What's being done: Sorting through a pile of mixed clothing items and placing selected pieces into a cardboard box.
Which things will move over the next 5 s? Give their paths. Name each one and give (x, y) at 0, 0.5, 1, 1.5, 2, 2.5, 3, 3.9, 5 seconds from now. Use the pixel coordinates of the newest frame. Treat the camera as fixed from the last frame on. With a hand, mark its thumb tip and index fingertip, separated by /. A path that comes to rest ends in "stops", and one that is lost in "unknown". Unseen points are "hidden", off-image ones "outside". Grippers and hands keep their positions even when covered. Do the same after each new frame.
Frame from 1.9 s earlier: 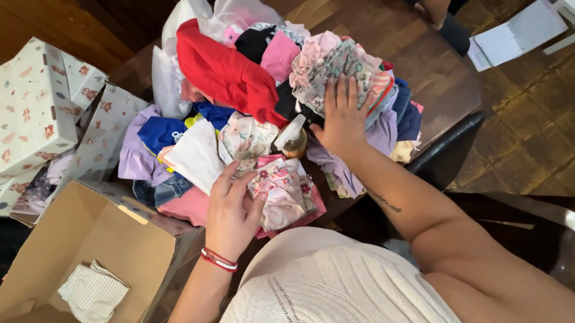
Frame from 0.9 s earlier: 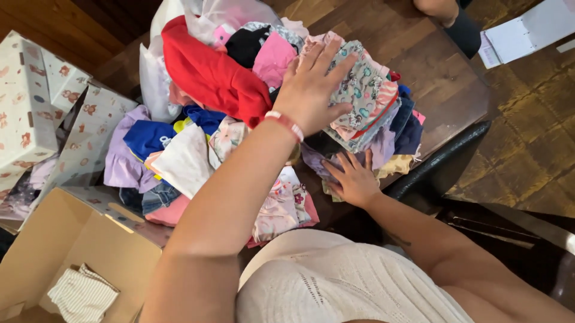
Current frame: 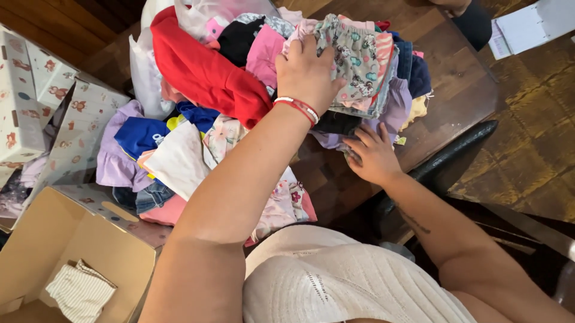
cardboard box with brown interior and handle slots: (76, 260) (76, 260) (76, 260) (76, 260) (79, 272) (83, 271) (88, 270) (114, 271) (114, 271)
white striped cloth: (81, 291) (81, 291) (81, 291) (81, 291) outside outside outside outside outside
left hand: (344, 80)/(328, 49) (238, 167)/(235, 153) (120, 287)/(120, 283) (92, 303)/(75, 312) outside outside outside (46, 307)/outside (21, 315)/outside
right hand: (349, 157)/(345, 142) (326, 170)/(319, 169) (247, 229)/(242, 234) (184, 275)/(171, 261) (130, 273)/(157, 250) (140, 263)/(154, 253) (158, 257)/(174, 246) (181, 258)/(181, 248) (186, 252)/(184, 244)

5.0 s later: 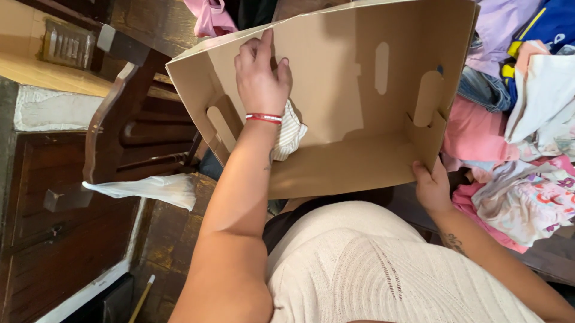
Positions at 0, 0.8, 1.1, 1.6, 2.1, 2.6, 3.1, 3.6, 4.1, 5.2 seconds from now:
cardboard box with brown interior and handle slots: (328, 100) (324, 96) (315, 95) (311, 95) (310, 91) (298, 70) (265, 116) (268, 116) (281, 79) (268, 89)
white striped cloth: (287, 132) (290, 133) (266, 119) (275, 122) (244, 126) (200, 152) (214, 160) (225, 167) (217, 163) (226, 184)
left hand: (281, 63)/(269, 31) (285, 80)/(289, 66) (314, 127)/(310, 129) (331, 127)/(326, 128) (285, 122)/(279, 94) (175, 111)/(131, 107) (168, 127)/(163, 121) (178, 124)/(180, 134) (211, 132)/(192, 116) (209, 152)/(195, 146)
right hand: (419, 162)/(417, 151) (421, 159)/(418, 147) (416, 156)/(415, 141) (414, 156)/(414, 142) (413, 151)/(415, 141) (427, 128)/(444, 103) (400, 109)/(439, 51) (403, 97)/(413, 83) (395, 130)/(401, 141) (375, 98)/(395, 81)

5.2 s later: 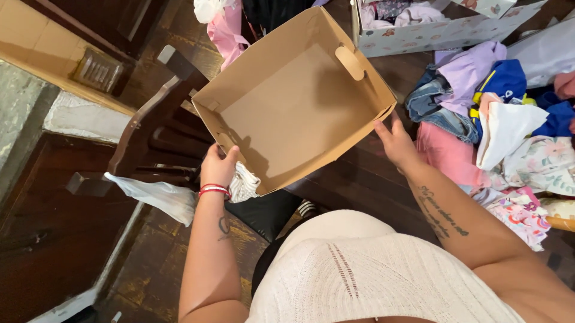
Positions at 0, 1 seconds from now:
cardboard box with brown interior and handle slots: (292, 103) (299, 94)
white striped cloth: (243, 183) (331, 160)
left hand: (236, 148)/(222, 145) (300, 116)/(306, 114)
right hand: (378, 117)/(394, 109) (340, 170)/(343, 154)

